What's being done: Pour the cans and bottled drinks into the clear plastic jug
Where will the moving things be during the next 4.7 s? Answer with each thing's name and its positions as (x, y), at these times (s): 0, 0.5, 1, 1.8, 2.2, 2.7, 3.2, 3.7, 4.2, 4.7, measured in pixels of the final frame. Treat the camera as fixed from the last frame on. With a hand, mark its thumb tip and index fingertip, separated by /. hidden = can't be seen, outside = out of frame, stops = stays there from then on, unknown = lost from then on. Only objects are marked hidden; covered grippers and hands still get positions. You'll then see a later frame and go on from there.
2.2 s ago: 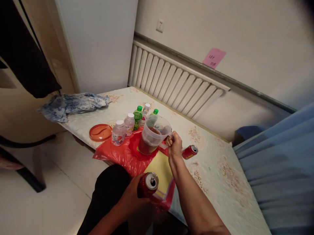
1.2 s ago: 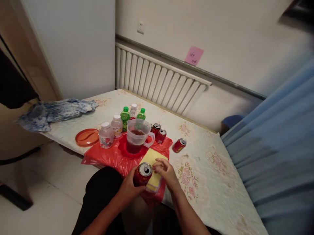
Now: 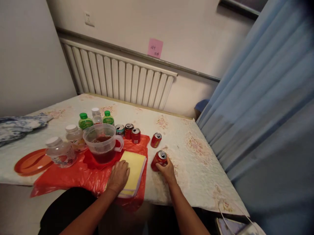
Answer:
red can with yellow lettering: (159, 161) (166, 151) (165, 151) (165, 149) (164, 146) (165, 144) stops
right hand: (157, 163)/(161, 154) (163, 153)/(168, 149) (163, 157)/(167, 148) (161, 155)/(166, 148) (161, 152)/(167, 146) (161, 149)/(167, 145) stops

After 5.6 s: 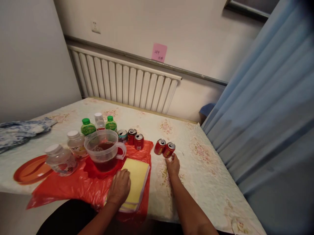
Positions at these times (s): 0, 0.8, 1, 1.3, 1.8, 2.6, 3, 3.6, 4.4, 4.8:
clear plastic jug: (104, 150) (104, 150) (104, 150) (104, 150) (104, 150) (104, 150) (104, 150) (101, 153) (136, 181) (158, 217)
red can with yellow lettering: (139, 142) (139, 142) (138, 140) (140, 144) (144, 169) (116, 204) (102, 204) (102, 204) (105, 204) (122, 201)
left hand: (128, 177)/(130, 174) (126, 179)/(129, 176) (126, 179)/(129, 177) (125, 180)/(130, 177) (129, 177)/(132, 171) (107, 227)/(120, 191) (89, 225)/(103, 193) (88, 220)/(103, 193) (92, 225)/(107, 192) (115, 230)/(122, 189)
right hand: (167, 158)/(173, 153) (138, 145)/(144, 135) (136, 144)/(140, 134) (139, 145)/(142, 136) (146, 175)/(148, 157) (115, 203)/(116, 180) unknown

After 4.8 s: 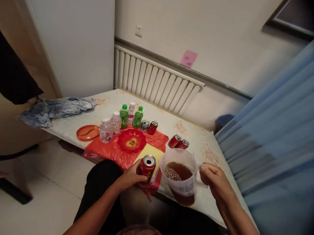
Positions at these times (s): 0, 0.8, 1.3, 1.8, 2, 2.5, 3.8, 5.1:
red can with yellow lettering: (146, 168) (150, 172) (150, 173) (151, 174) (151, 174) (151, 174) (151, 175) (151, 177)
left hand: (147, 178)/(149, 158) (149, 184)/(152, 162) (149, 185)/(152, 163) (149, 186)/(153, 164) (150, 186)/(153, 165) (149, 187)/(154, 166) (148, 188)/(152, 167) (149, 190)/(153, 168)
right hand: (199, 165)/(207, 177) (196, 171)/(207, 182) (196, 172)/(207, 182) (194, 172)/(207, 181) (194, 172)/(208, 181) (193, 172)/(206, 180) (190, 170)/(204, 178) (191, 173)/(206, 181)

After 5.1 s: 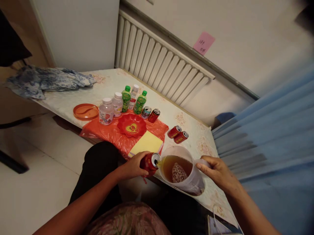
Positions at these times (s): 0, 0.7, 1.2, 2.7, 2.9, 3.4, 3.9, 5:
clear plastic jug: (181, 170) (181, 170) (180, 170) (151, 116) (140, 114) (136, 114) stops
red can with yellow lettering: (151, 163) (151, 163) (150, 163) (139, 153) (137, 151) (138, 148) (153, 149) (190, 157)
left hand: (147, 174)/(153, 154) (148, 174)/(152, 154) (148, 175)/(153, 155) (139, 165)/(142, 147) (136, 163)/(140, 146) (136, 159)/(140, 142) (152, 159)/(153, 142) (150, 144)/(151, 140)
right hand: (195, 163)/(208, 172) (193, 163)/(207, 172) (193, 163)/(205, 172) (168, 116)/(168, 124) (157, 113)/(156, 120) (154, 116)/(152, 119) (156, 158)/(157, 145) (188, 157)/(191, 155)

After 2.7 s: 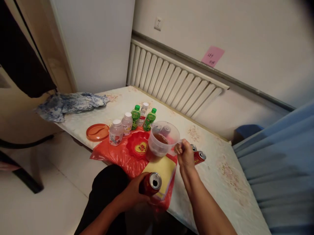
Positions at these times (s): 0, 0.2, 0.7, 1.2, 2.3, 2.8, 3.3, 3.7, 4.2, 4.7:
clear plastic jug: (162, 139) (151, 135) (147, 135) stops
red can with yellow lettering: (150, 184) (148, 182) (149, 177) (166, 180) (212, 188) (211, 170) (209, 166) (208, 166) stops
left hand: (151, 201)/(153, 174) (147, 198)/(151, 173) (147, 191)/(151, 168) (165, 195)/(166, 170) (162, 168)/(162, 162) stops
right hand: (183, 140)/(183, 149) (169, 134)/(168, 141) (166, 136)/(163, 139) (170, 195)/(171, 175) (210, 188)/(213, 185) (209, 170)/(214, 168) (205, 168)/(210, 166) (204, 169)/(208, 167) stops

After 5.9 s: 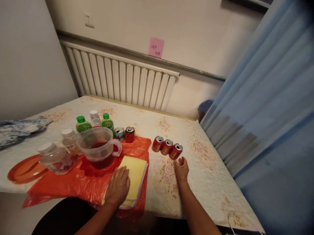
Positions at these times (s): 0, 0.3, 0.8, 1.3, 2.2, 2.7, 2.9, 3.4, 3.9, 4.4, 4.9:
red can with black top band: (130, 134) (130, 134) (130, 134) (130, 134) (137, 171) (135, 187) (135, 193) (137, 198) (137, 200) (132, 203) (115, 194)
left hand: (127, 177)/(129, 170) (126, 178)/(128, 171) (125, 179)/(128, 171) (124, 180)/(128, 172) (128, 184)/(124, 166) (130, 206)/(131, 179) (129, 215)/(133, 184) (131, 221)/(136, 186) (132, 224)/(136, 188) (130, 229)/(134, 191) (111, 215)/(110, 183)
right hand: (176, 159)/(181, 156) (170, 166)/(172, 165) (132, 141)/(138, 134) (125, 134)/(129, 129) (136, 178)/(140, 159) (135, 195)/(137, 176) (139, 193)/(138, 184) (140, 198)/(139, 187) (141, 199)/(138, 199) (135, 198)/(132, 198) (122, 157)/(123, 154)

